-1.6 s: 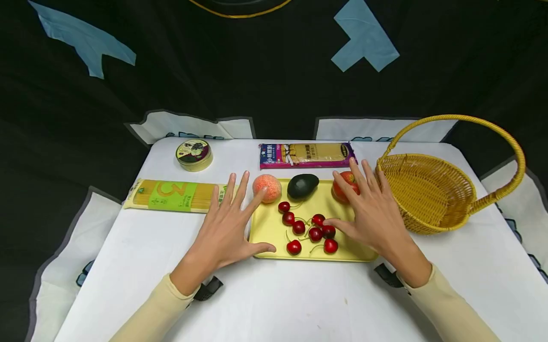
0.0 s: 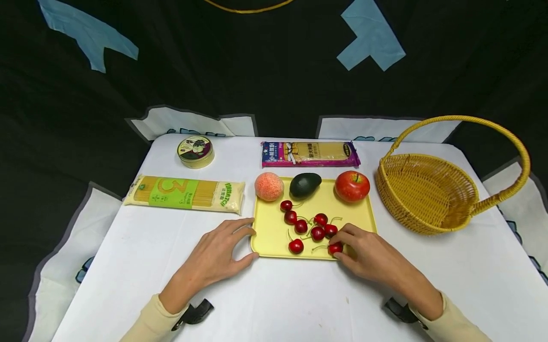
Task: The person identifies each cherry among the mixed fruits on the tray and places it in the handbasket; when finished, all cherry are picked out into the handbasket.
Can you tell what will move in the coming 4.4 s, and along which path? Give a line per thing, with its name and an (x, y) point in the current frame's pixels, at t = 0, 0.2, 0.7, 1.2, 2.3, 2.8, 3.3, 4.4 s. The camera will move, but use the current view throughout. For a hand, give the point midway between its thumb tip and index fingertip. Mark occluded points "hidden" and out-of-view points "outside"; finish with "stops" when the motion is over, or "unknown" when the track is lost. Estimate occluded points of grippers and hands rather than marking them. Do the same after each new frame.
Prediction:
bright red cherry: (335, 249) (340, 241) (365, 203) (388, 178) (400, 179) (400, 179) (397, 179) hidden
right hand: (325, 250) (330, 243) (356, 204) (379, 178) (390, 179) (390, 178) (391, 177) (369, 186)

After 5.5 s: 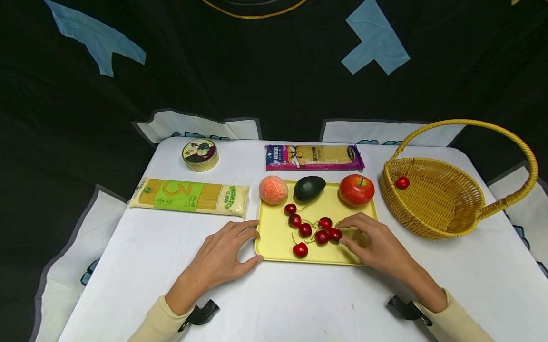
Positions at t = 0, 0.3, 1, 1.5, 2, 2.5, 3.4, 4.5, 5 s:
dark red cherry: (335, 235) (336, 236) (337, 238) (350, 224) (380, 198) (402, 187) (417, 182) stops
right hand: (332, 235) (328, 239) (330, 241) (343, 228) (372, 202) (395, 192) (409, 184) (407, 184) (401, 179)

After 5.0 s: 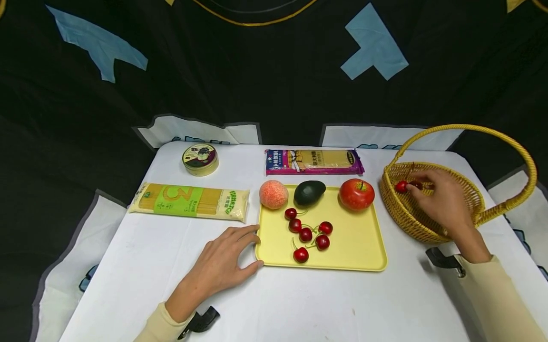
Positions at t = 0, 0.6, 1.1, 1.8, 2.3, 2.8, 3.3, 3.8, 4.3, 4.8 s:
red cherry: (325, 228) (325, 228) (325, 228) (326, 228) (329, 225) (350, 204) (390, 185) (418, 184) (429, 187) (429, 189)
right hand: (401, 183) (363, 190) (332, 214) (318, 230) (321, 227) (344, 207) (383, 187) (410, 185) (420, 189) (420, 190)

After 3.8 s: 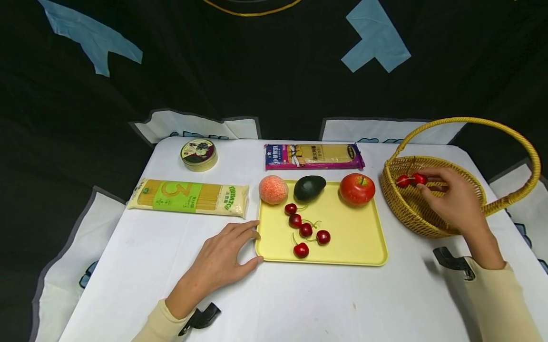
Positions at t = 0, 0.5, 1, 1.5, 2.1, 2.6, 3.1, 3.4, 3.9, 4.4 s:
red cherry: (420, 179) (431, 182) (430, 184) stops
right hand: (411, 180) (421, 184) (421, 185) (419, 185) (419, 184) (405, 180) (379, 184) (367, 190) (346, 202) (328, 218)

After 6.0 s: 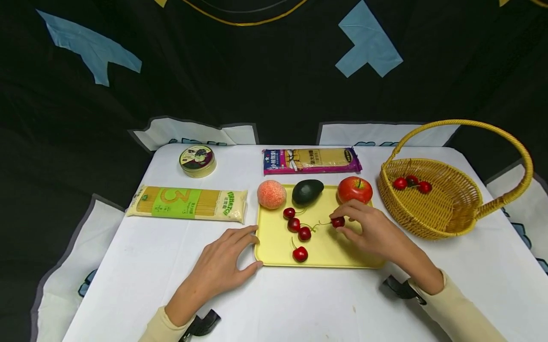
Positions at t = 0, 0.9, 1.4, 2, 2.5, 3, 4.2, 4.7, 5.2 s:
dark red cherry: (337, 221) (399, 187) (413, 188) (419, 190) stops
right hand: (328, 224) (387, 189) (402, 188) (407, 189) (407, 191) (408, 188) (346, 185) (322, 203) (303, 226)

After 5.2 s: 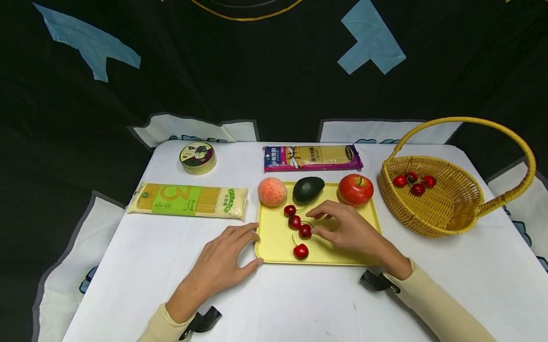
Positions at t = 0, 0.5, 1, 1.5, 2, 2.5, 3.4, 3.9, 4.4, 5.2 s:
dark red cherry: (305, 231) (304, 232) (307, 230) (323, 211) (342, 200) (379, 186) (413, 187) (414, 188) (414, 189) hidden
right hand: (304, 224) (297, 234) (301, 231) (316, 214) (336, 203) (371, 190) (404, 188) (405, 189) (405, 189) (403, 183)

